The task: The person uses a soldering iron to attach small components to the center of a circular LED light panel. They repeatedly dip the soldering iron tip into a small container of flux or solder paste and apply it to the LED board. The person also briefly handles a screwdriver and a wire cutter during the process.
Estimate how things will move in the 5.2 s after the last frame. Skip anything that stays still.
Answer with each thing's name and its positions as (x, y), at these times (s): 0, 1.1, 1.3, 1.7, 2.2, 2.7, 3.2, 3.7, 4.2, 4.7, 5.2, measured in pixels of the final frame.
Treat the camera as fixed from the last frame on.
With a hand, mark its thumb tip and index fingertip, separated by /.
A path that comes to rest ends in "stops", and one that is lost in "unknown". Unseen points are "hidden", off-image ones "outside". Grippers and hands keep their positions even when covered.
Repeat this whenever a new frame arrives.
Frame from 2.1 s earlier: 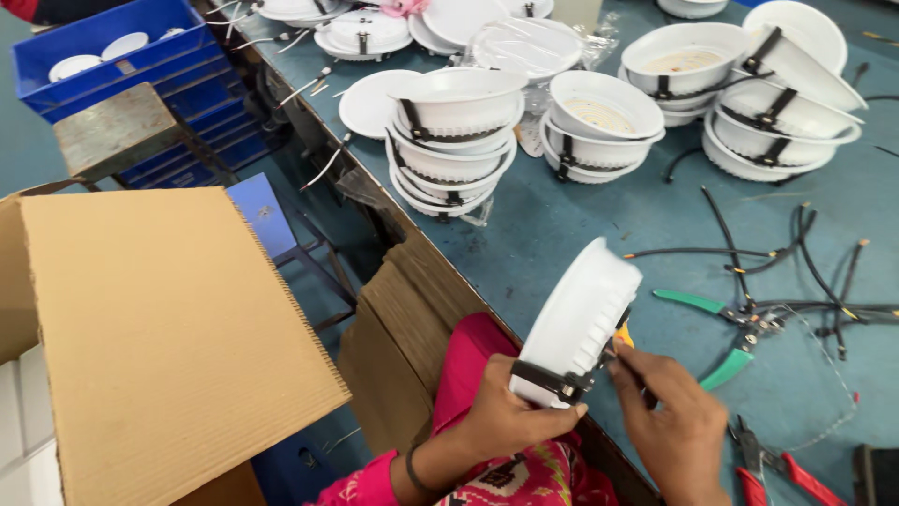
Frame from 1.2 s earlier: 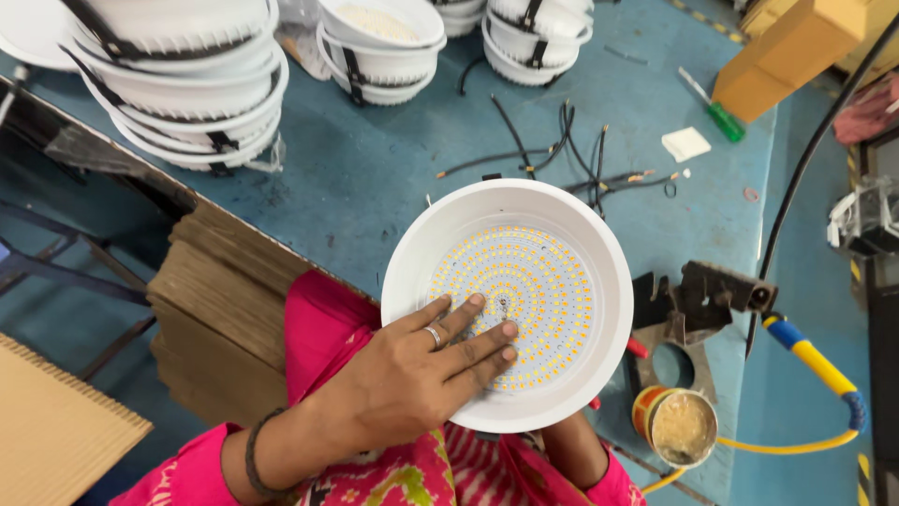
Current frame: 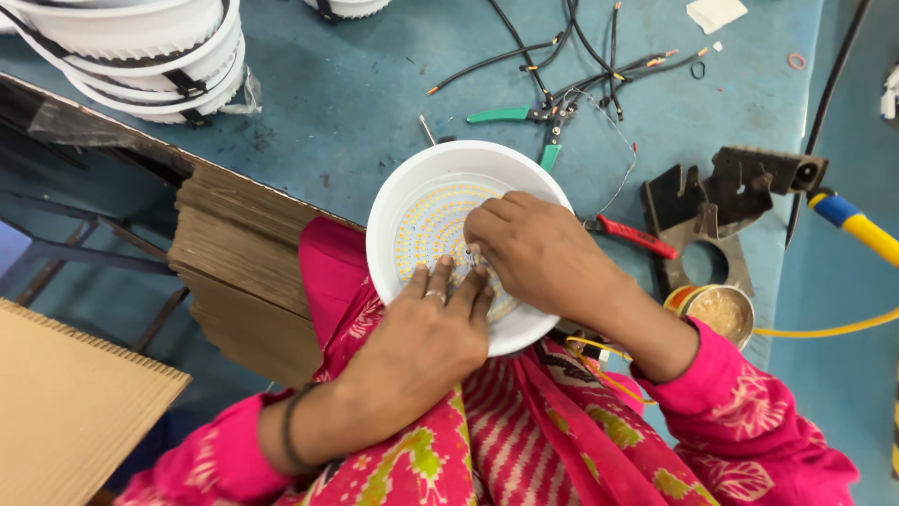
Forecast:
white round LED light panel: (471, 247) (495, 275) (491, 287) (485, 289) (446, 223) (441, 230) (448, 238) (442, 239) (445, 240) (475, 246) (506, 255)
left hand: (460, 324)/(471, 285) (484, 269)/(482, 262) (483, 283)/(487, 271) (474, 287)/(483, 278) (446, 226)/(448, 209) (422, 245)/(429, 223) (443, 251)/(446, 231) (433, 247)/(436, 232) (436, 247)/(432, 237) (478, 254)/(473, 249) (506, 261)/(503, 253)
right hand: (485, 253)/(484, 241) (514, 275)/(507, 268) (510, 296)/(509, 288) (508, 298)/(506, 287) (479, 236)/(480, 234) (471, 254)/(472, 247) (482, 253)/(484, 245) (478, 252)/(478, 243) (490, 264)/(487, 253) (651, 373)/(794, 370) (663, 353)/(803, 370)

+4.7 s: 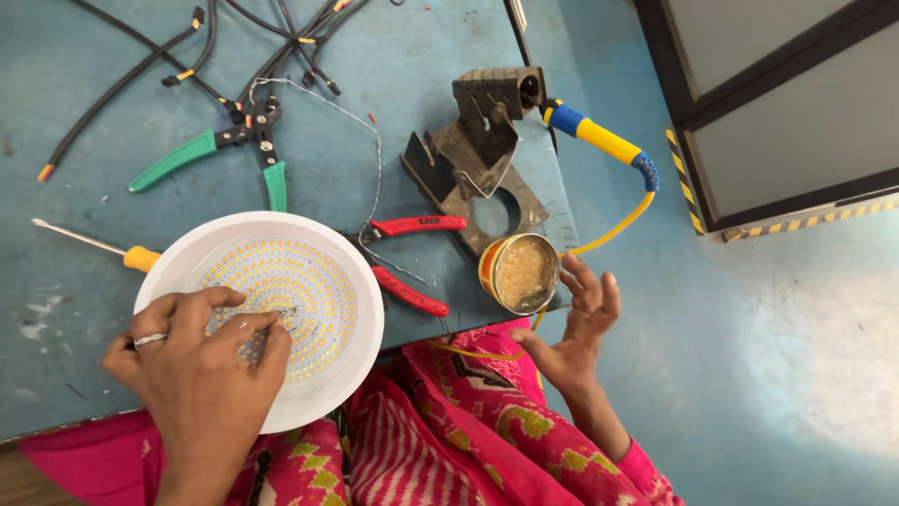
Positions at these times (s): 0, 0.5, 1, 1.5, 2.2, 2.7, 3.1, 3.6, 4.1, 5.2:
white round LED light panel: (260, 320) (299, 315) (318, 299) (317, 299) (316, 299) (312, 304) (313, 304) (313, 303) (297, 330) (307, 322)
open tin of flux paste: (520, 273) (538, 283) (319, 328) (288, 319) (274, 328) (395, 314) (498, 283) (497, 298) (517, 233) (517, 216)
yellow and blue soldering iron: (580, 126) (580, 126) (580, 126) (580, 126) (580, 126) (580, 126) (580, 126) (580, 126) (580, 126) (656, 278)
left hand: (270, 328)/(260, 324) (303, 322)/(294, 315) (310, 314)/(302, 306) (304, 312)/(300, 308) (305, 313)/(294, 303) (300, 310)/(296, 309) (304, 312)/(298, 315) (306, 314)/(299, 319) (299, 327)/(288, 324) (304, 318)/(293, 316)
right hand: (510, 333)/(611, 269) (511, 304)/(617, 265) (397, 347)/(378, 253) (373, 331)/(299, 237) (359, 336)/(272, 262) (444, 339)/(488, 228) (502, 317)/(573, 227) (493, 324)/(584, 257) (489, 264)/(595, 203) (664, 260)/(678, 258)

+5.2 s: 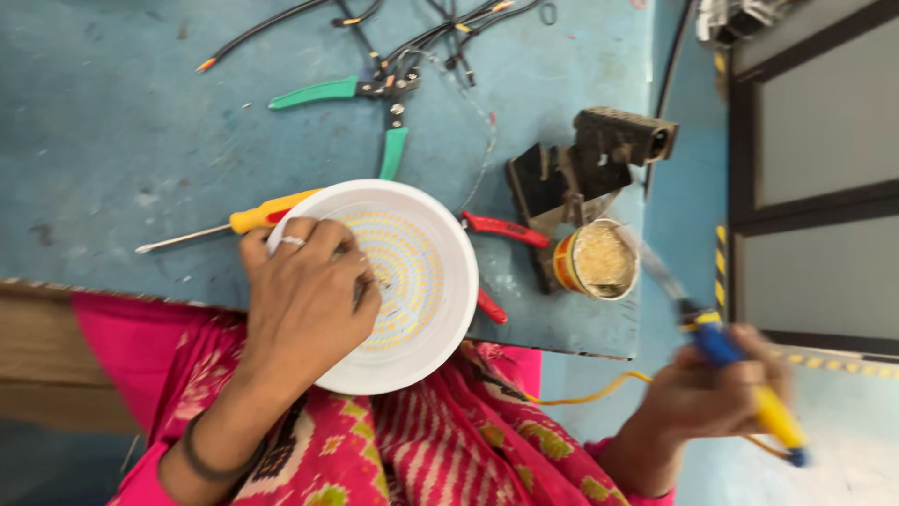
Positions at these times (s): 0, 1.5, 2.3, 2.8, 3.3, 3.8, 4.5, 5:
white round LED light panel: (371, 287) (363, 284) (384, 277) (374, 286) (373, 286) (388, 275) stops
yellow and blue soldering iron: (733, 365) (627, 377) (629, 362) (689, 365) (673, 337) (543, 346) (521, 348) (511, 347)
right hand: (730, 352)/(741, 353) (636, 382)/(626, 358) (654, 362)/(656, 350) (714, 367)/(692, 354) (695, 325)/(669, 326) (565, 344)/(559, 330) (539, 338)/(543, 325) (529, 335)/(533, 317)

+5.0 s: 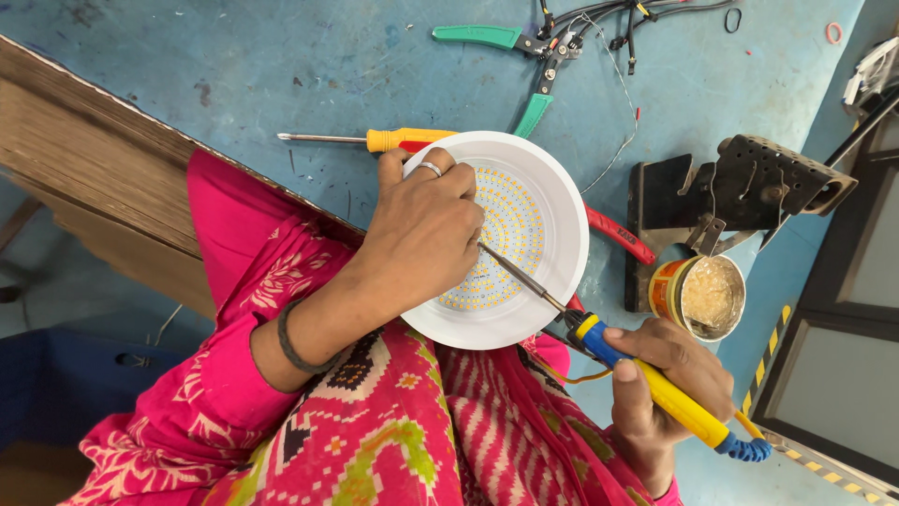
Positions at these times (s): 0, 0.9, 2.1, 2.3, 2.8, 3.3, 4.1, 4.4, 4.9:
white round LED light panel: (483, 240) (484, 241) (483, 241) (480, 241) (474, 239) (464, 240) (463, 238) (468, 235) (471, 235)
yellow and blue soldering iron: (624, 358) (634, 360) (640, 378) (677, 382) (586, 288) (575, 264) (573, 266) (587, 256) (591, 251)
left hand: (471, 236)/(463, 237) (472, 234)/(464, 233) (467, 238)/(463, 233) (468, 237)/(476, 211) (444, 265)/(451, 236) (440, 237)/(431, 236) (461, 241)/(455, 235) (460, 233)/(459, 227) (460, 244)/(461, 232)
right hand: (617, 349)/(621, 334) (627, 354)/(632, 335) (646, 377)/(646, 357) (689, 395)/(685, 348) (556, 322)/(587, 275) (542, 287)/(568, 243) (543, 290)/(567, 245) (555, 275)/(583, 237) (562, 272)/(588, 232)

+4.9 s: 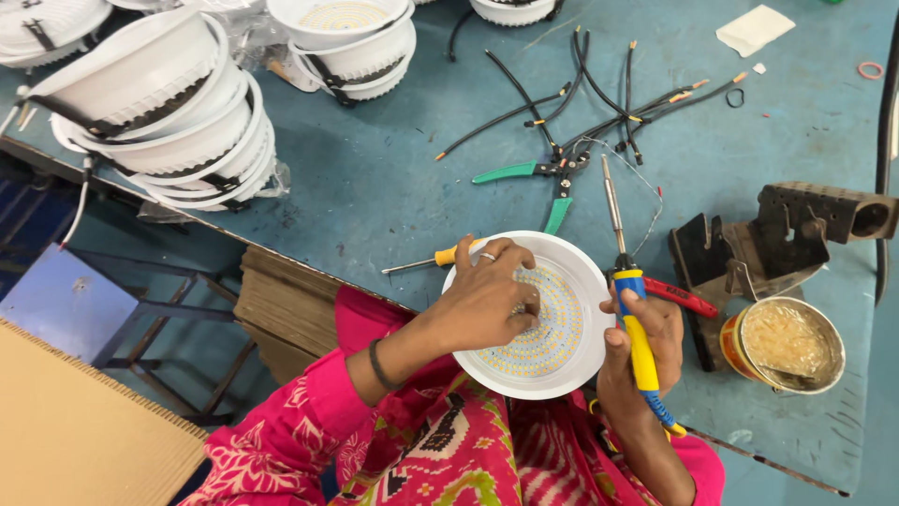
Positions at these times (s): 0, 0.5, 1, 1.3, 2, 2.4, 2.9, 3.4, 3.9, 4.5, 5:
white round LED light panel: (528, 315) (526, 317) (506, 326) (489, 320) (510, 321) (528, 315) stops
open tin of flux paste: (784, 344) (784, 344) (784, 344) (784, 344) (774, 340) (795, 377) (558, 305) (532, 303) (520, 305) (541, 298) (737, 362)
yellow and blue soldering iron: (632, 309) (636, 328) outside (893, 479) outside outside (660, 312) (618, 301) (595, 308) (620, 301) outside
left hand: (527, 327)/(526, 317) (515, 330)/(518, 322) (500, 326)/(495, 319) (503, 326)/(500, 319) (510, 320)/(505, 310) (510, 323)/(514, 318) (515, 319)/(513, 312) stops
right hand: (607, 332)/(627, 294) (612, 355)/(634, 314) outside (818, 481)/(876, 459) (727, 366)/(882, 383) (737, 384)/outside (561, 356)/(617, 308) (561, 364)/(574, 299) (556, 363)/(550, 305) (570, 361)/(579, 299) (729, 414)/(895, 416)

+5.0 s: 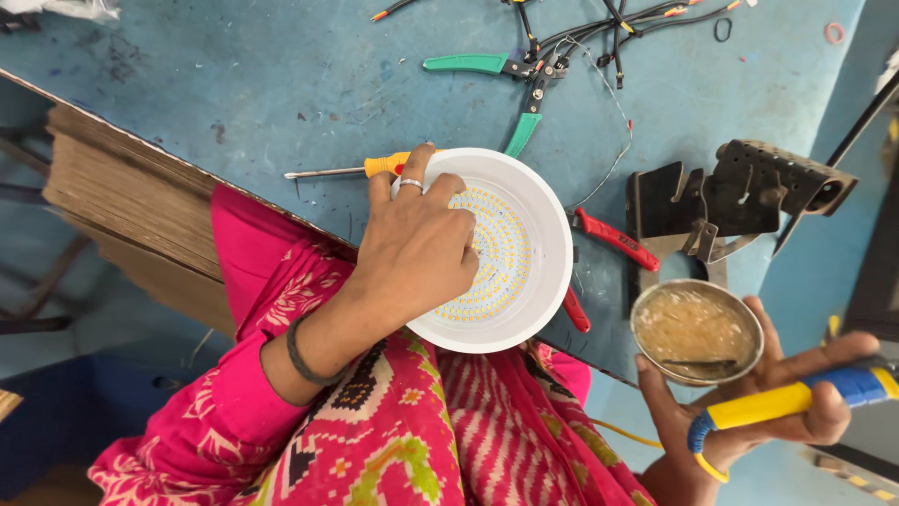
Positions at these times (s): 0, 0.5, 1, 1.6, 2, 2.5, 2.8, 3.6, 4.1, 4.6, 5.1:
white round LED light panel: (475, 250) (466, 254) (461, 253) (459, 251) (450, 252) (445, 252) (445, 252) (457, 253) (472, 246) stops
open tin of flux paste: (695, 333) (705, 354) (700, 361) stops
yellow and blue soldering iron: (811, 395) (776, 419) (771, 430) (709, 490) (674, 441) (653, 441) (653, 441) (733, 420) (707, 407) (626, 369) (618, 362)
left hand: (458, 249)/(449, 239) (446, 256)/(457, 256) (450, 256)/(448, 254) (450, 256)/(448, 251) (445, 260)/(443, 253) (442, 258)/(445, 252) (444, 258)/(445, 251) (452, 256)/(447, 249) (454, 238)/(453, 237) (453, 238)/(452, 232) (449, 237)/(453, 223)
right hand: (642, 357)/(803, 386) (648, 367)/(770, 406) (641, 380)/(760, 421) (638, 450)/(731, 480) (684, 480)/(677, 431) (658, 446)/(651, 420) (660, 445)/(651, 419) (759, 427)/(736, 412) (733, 422)/(699, 392) (636, 380)/(620, 356) (624, 366)/(612, 343)

